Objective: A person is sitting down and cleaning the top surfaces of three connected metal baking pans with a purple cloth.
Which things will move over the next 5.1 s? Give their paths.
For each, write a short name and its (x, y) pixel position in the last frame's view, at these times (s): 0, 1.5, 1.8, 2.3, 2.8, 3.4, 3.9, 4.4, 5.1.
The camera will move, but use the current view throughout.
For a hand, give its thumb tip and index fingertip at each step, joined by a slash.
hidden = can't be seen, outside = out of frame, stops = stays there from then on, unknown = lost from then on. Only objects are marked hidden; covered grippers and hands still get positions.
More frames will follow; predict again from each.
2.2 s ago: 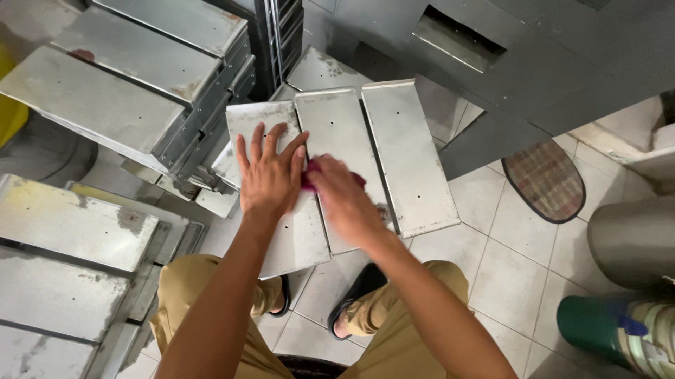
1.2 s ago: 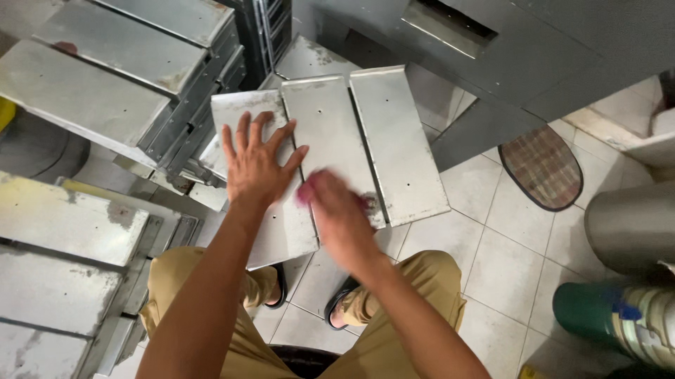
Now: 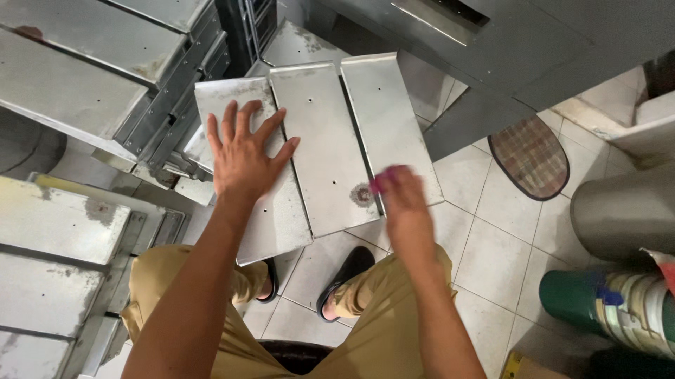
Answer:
purple cloth: (386, 181) (389, 194) (397, 187) (396, 146) (402, 125) (367, 101) (398, 71) (383, 62) (383, 60)
right hand: (391, 196)/(377, 174) (414, 193)/(414, 170) (412, 188)/(408, 167) (405, 164)/(399, 141) (404, 142)/(402, 117) (370, 117)/(360, 95) (406, 78)/(403, 67) (384, 75)/(389, 66) (383, 66)/(384, 58)

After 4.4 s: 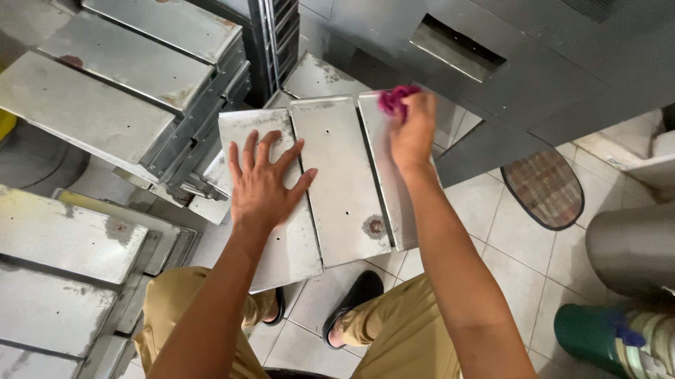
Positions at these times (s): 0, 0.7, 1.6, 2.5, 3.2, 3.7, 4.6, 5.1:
purple cloth: (395, 100) (395, 98) (412, 110) (395, 103) (395, 107) (363, 110) (355, 109) (384, 231)
right hand: (395, 112)/(401, 105) (395, 104)/(396, 96) (418, 120)/(424, 112) (396, 117)/(400, 104) (393, 123)/(395, 108) (364, 120)/(372, 108) (354, 117)/(353, 107) (391, 241)/(387, 229)

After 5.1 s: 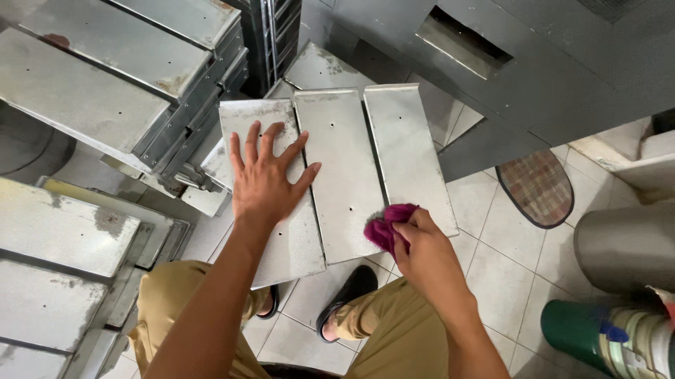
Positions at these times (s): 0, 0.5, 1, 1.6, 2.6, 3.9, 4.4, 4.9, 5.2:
purple cloth: (388, 227) (367, 120) (406, 228) (346, 219) (402, 108) (421, 120) (426, 207) (404, 217) (419, 192)
left hand: (318, 164)/(306, 136) (320, 166)/(307, 136) (319, 167)/(307, 136) (306, 159)/(306, 137) (312, 160)/(302, 133) stops
right hand: (395, 239)/(391, 226) (369, 131)/(367, 124) (414, 217)/(417, 209) (335, 250)/(324, 241) (383, 131)/(390, 106) (409, 129)/(416, 110) (425, 207)/(436, 200) (380, 196)/(385, 191) (432, 168)/(443, 163)

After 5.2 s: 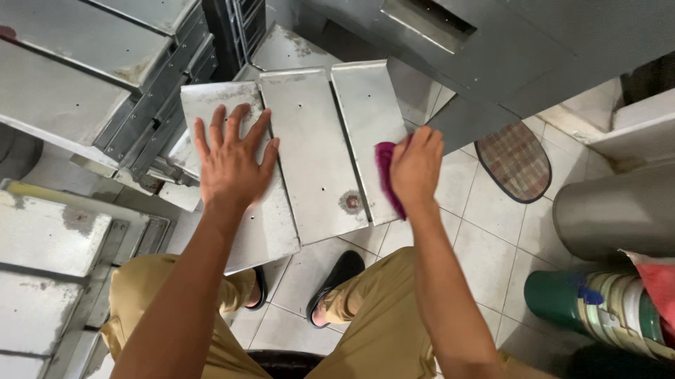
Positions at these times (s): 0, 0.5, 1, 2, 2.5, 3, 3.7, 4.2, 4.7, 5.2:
purple cloth: (391, 171) (400, 194) (387, 201) (391, 189) (387, 138) (371, 104) (317, 91) (346, 81) (365, 79) (372, 76)
right hand: (403, 145)/(413, 140) (411, 172)/(420, 170) (359, 189)/(368, 182) (393, 176)/(392, 159) (399, 126)/(406, 113) (378, 93)/(386, 83) (312, 107)/(317, 77) (355, 102)/(353, 77) (374, 104)/(372, 78) (375, 94)/(374, 73)

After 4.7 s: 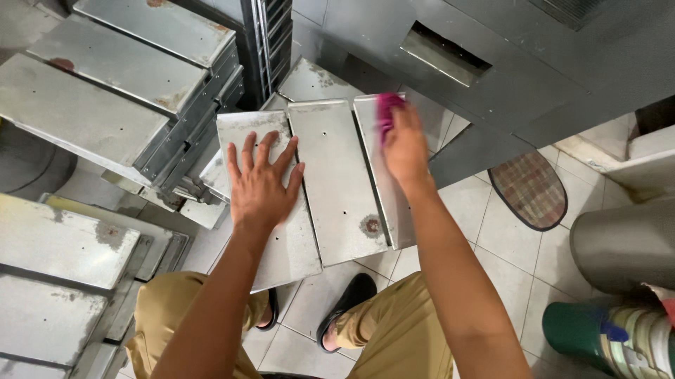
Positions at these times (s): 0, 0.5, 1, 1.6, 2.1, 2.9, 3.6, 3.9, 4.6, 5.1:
purple cloth: (387, 109) (393, 107) (386, 106) (363, 108) (341, 111) (375, 120) (342, 141) (359, 156) (389, 151) (383, 133)
left hand: (304, 164)/(297, 143) (306, 166)/(299, 144) (305, 166)/(299, 145) (304, 166)/(296, 144) (305, 166)/(297, 143) (303, 163)/(296, 144) (290, 166)/(297, 143) (296, 163)/(297, 143) stops
right hand: (394, 133)/(394, 109) (396, 124)/(396, 105) (385, 126)/(385, 107) (364, 131)/(366, 112) (338, 137)/(337, 115) (358, 148)/(363, 124) (325, 174)/(325, 155) (336, 173)/(344, 150) (385, 159)/(394, 146) (380, 149)/(389, 134)

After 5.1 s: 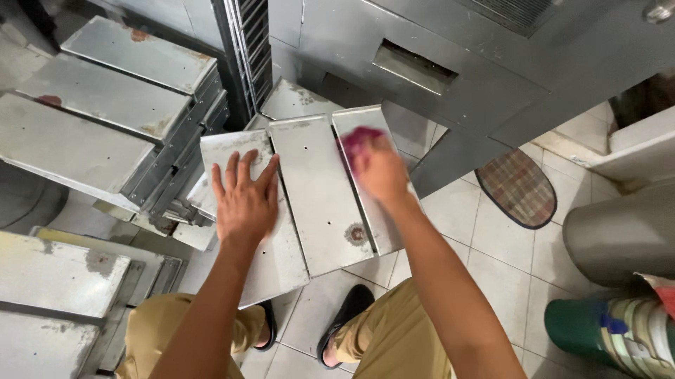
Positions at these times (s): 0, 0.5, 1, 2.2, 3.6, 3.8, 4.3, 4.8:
purple cloth: (360, 144) (370, 121) (339, 133) (307, 179) (389, 193) (380, 160) (364, 127) (295, 151)
left hand: (276, 179)/(278, 160) (275, 180)/(278, 161) (274, 182)/(278, 160) (273, 182)/(276, 159) (291, 183)/(278, 160) (295, 183)/(280, 160) (293, 182)/(279, 159) (275, 176)/(272, 159)
right hand: (358, 160)/(366, 145) (367, 123)/(377, 122) (330, 143)/(336, 123) (296, 203)/(293, 173) (387, 197)/(394, 176) (381, 165)/(385, 145) (356, 135)/(366, 122) (287, 160)/(289, 135)

